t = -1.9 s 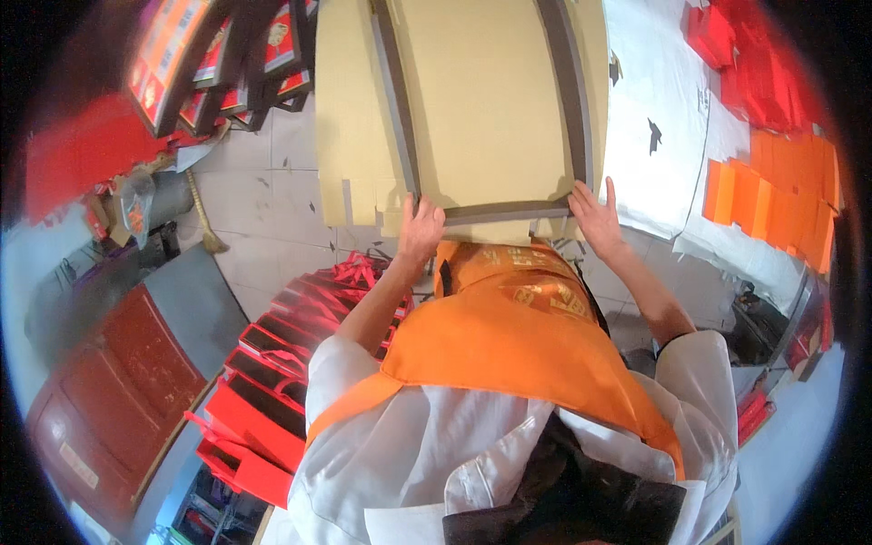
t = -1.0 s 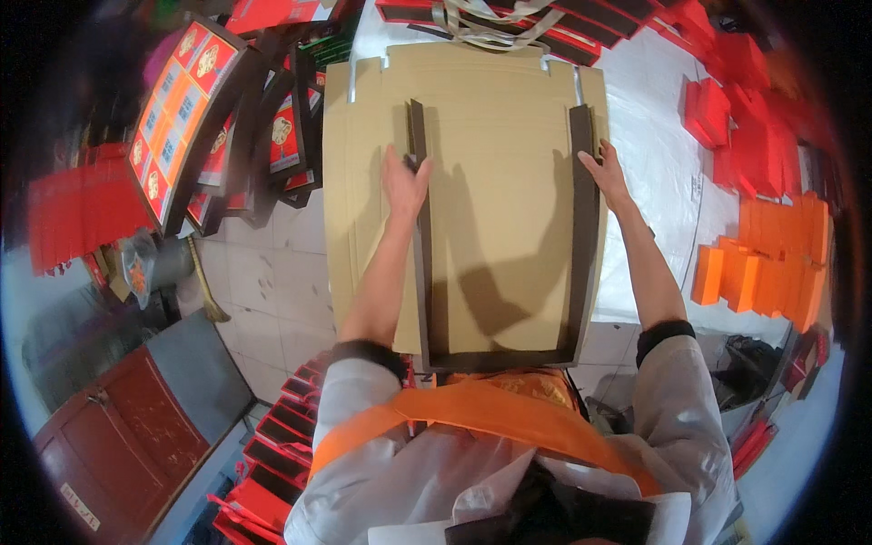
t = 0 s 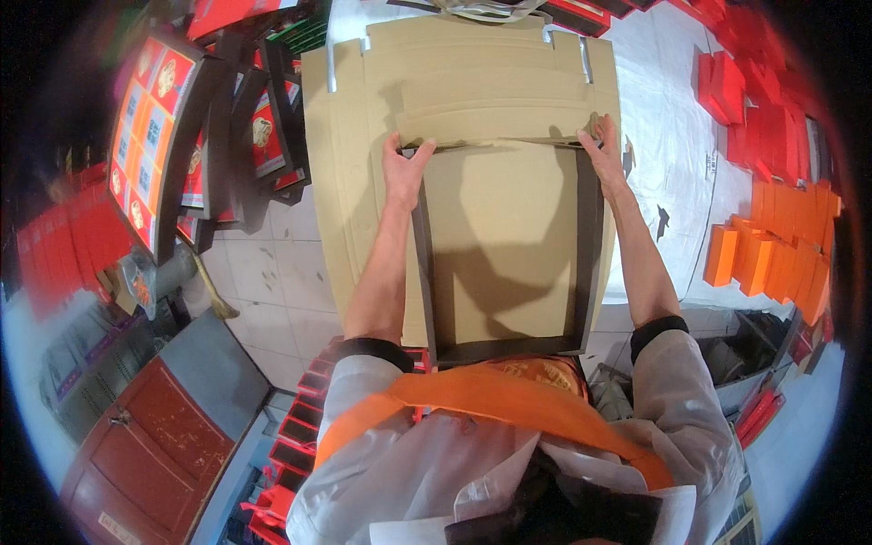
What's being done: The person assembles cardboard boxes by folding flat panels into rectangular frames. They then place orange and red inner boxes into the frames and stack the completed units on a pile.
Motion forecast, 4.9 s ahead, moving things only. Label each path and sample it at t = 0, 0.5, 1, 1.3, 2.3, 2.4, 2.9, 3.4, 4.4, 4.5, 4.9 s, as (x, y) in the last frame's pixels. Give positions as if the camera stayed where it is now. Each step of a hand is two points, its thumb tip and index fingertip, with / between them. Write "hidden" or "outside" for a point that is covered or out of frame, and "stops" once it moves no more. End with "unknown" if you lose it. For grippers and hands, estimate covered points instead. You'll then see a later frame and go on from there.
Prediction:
brown cardboard tray box: (505, 248) (504, 252) (505, 253) (505, 247) (488, 166) (504, 178) (546, 211) stops
orange inner box: (756, 260) (756, 260) (756, 260) (756, 260) (756, 260) (756, 260) (756, 260) (750, 250) (524, 188) (488, 185) (486, 187)
orange inner box: hidden hidden hidden hidden hidden hidden hidden (734, 251) (583, 174) (583, 174) (594, 174)
orange inner box: hidden hidden hidden hidden hidden hidden hidden (717, 246) (607, 196) (607, 196) (623, 181)
left hand: (432, 142)/(407, 133) (414, 168)/(408, 147) (454, 173)/(448, 133) (458, 151)/(457, 140) (367, 214)/(357, 210) (399, 256)/(387, 251) (631, 261)/(628, 230) (746, 207)/(726, 206) (507, 177)/(485, 138) (480, 192)/(453, 158) (592, 208)/(562, 169)
right hand: (588, 130)/(596, 121) (591, 156)/(580, 138) (574, 171)/(558, 138) (570, 150)/(569, 131) (659, 245)/(668, 232) (664, 272)/(674, 262) (746, 285)/(733, 274) (749, 275)/(739, 260) (625, 249)/(603, 253) (628, 252)/(627, 240) (621, 216)/(639, 191)

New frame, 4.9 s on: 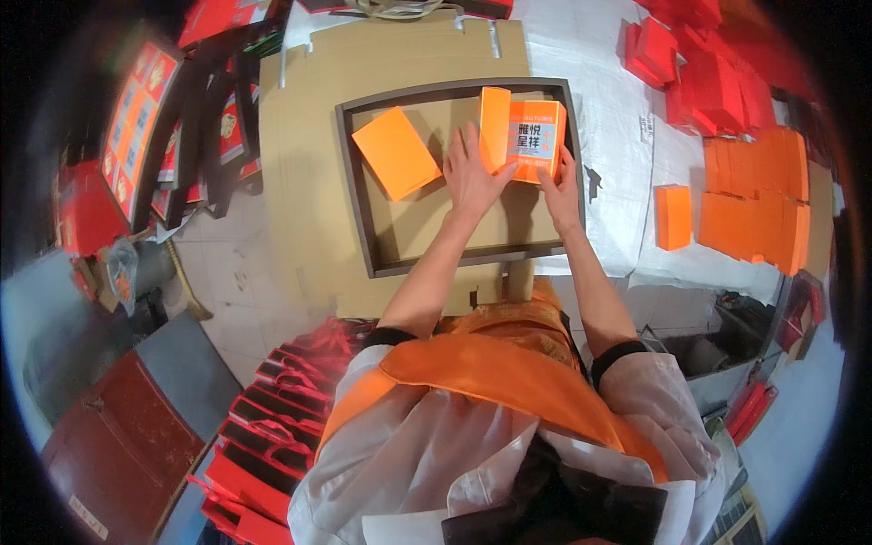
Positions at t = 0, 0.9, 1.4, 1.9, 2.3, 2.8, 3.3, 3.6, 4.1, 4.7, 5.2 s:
orange inner box: (396, 153) (396, 153) (391, 146) (460, 192) (534, 220) (507, 202) (499, 199) (499, 199) (522, 200) (522, 202) (490, 210)
orange inner box: (495, 129) (472, 147) (460, 130) (460, 130) (460, 130) (460, 130) (460, 130) (460, 130) (460, 130) (449, 124) (427, 120)
orange inner box: (535, 139) (525, 124) (525, 124) (525, 124) (525, 124) (525, 124) (525, 124) (525, 124) (525, 124) (519, 118) (484, 117)
orange inner box: (673, 217) (673, 217) (673, 217) (673, 217) (673, 217) (673, 217) (667, 204) (568, 212) (455, 214) (466, 207) (434, 216)
left hand: (503, 165)/(467, 131) (499, 215)/(488, 181) (435, 157)/(374, 150) (414, 205)/(442, 190) (507, 230)/(492, 218) (497, 223)/(487, 207) (491, 216)/(479, 200) (558, 215)/(538, 189) (444, 210)/(436, 202) (434, 170)/(408, 158) (408, 165)/(394, 151)
right hand: (537, 172)/(556, 149) (486, 175)/(506, 149) (496, 168)/(502, 152) (502, 195)/(488, 188) (546, 211)/(542, 203) (591, 203)/(610, 183) (677, 207)/(665, 196) (602, 203)/(576, 195) (549, 209)/(542, 201) (529, 146)/(543, 124) (496, 157)/(508, 132)

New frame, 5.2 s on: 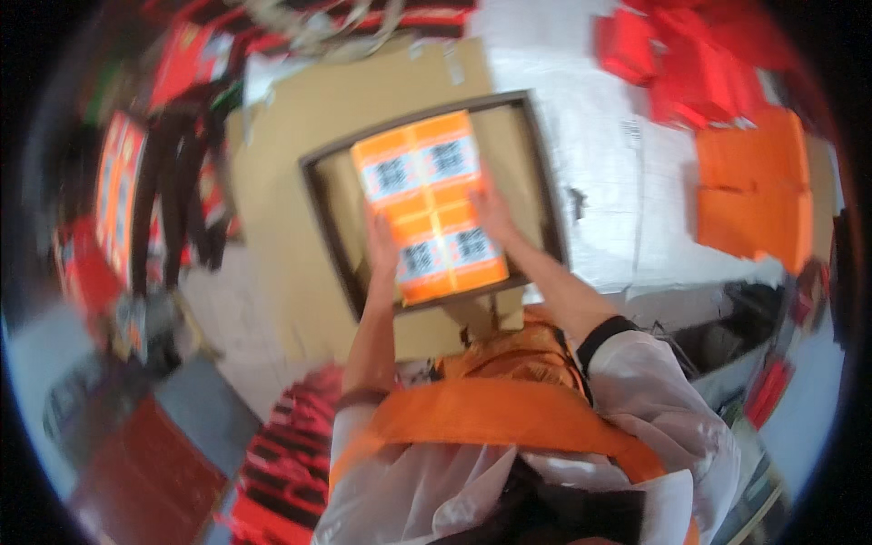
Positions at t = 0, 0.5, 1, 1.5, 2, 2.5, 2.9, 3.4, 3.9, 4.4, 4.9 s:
red inner box: (692, 71) (692, 71) (699, 71) (694, 99) (575, 186) (362, 241) (357, 250) (348, 235) (501, 221) (586, 284) (530, 174)
stack of red inner boxes: (672, 95) (672, 95) (674, 101) (660, 101) (537, 117) (442, 204) (417, 228) (424, 240) stops
left hand: (382, 213)/(368, 199) (386, 204)/(356, 191) (656, 83)/(641, 83) (653, 108)/(636, 93) (538, 208)/(516, 180) (391, 268)/(382, 253) (369, 275)/(349, 263) (352, 285)/(318, 285) (423, 226)/(445, 205) (554, 306)/(546, 244) (540, 249)/(511, 214)
right hand: (470, 191)/(480, 162) (594, 148)/(584, 137) (689, 114)/(686, 109) (674, 137)/(669, 130) (574, 236)/(573, 214) (498, 226)/(496, 199) (432, 247)/(438, 184) (487, 205)/(472, 182) (552, 258)/(536, 220) (629, 214)/(598, 187) (554, 194)/(550, 188)

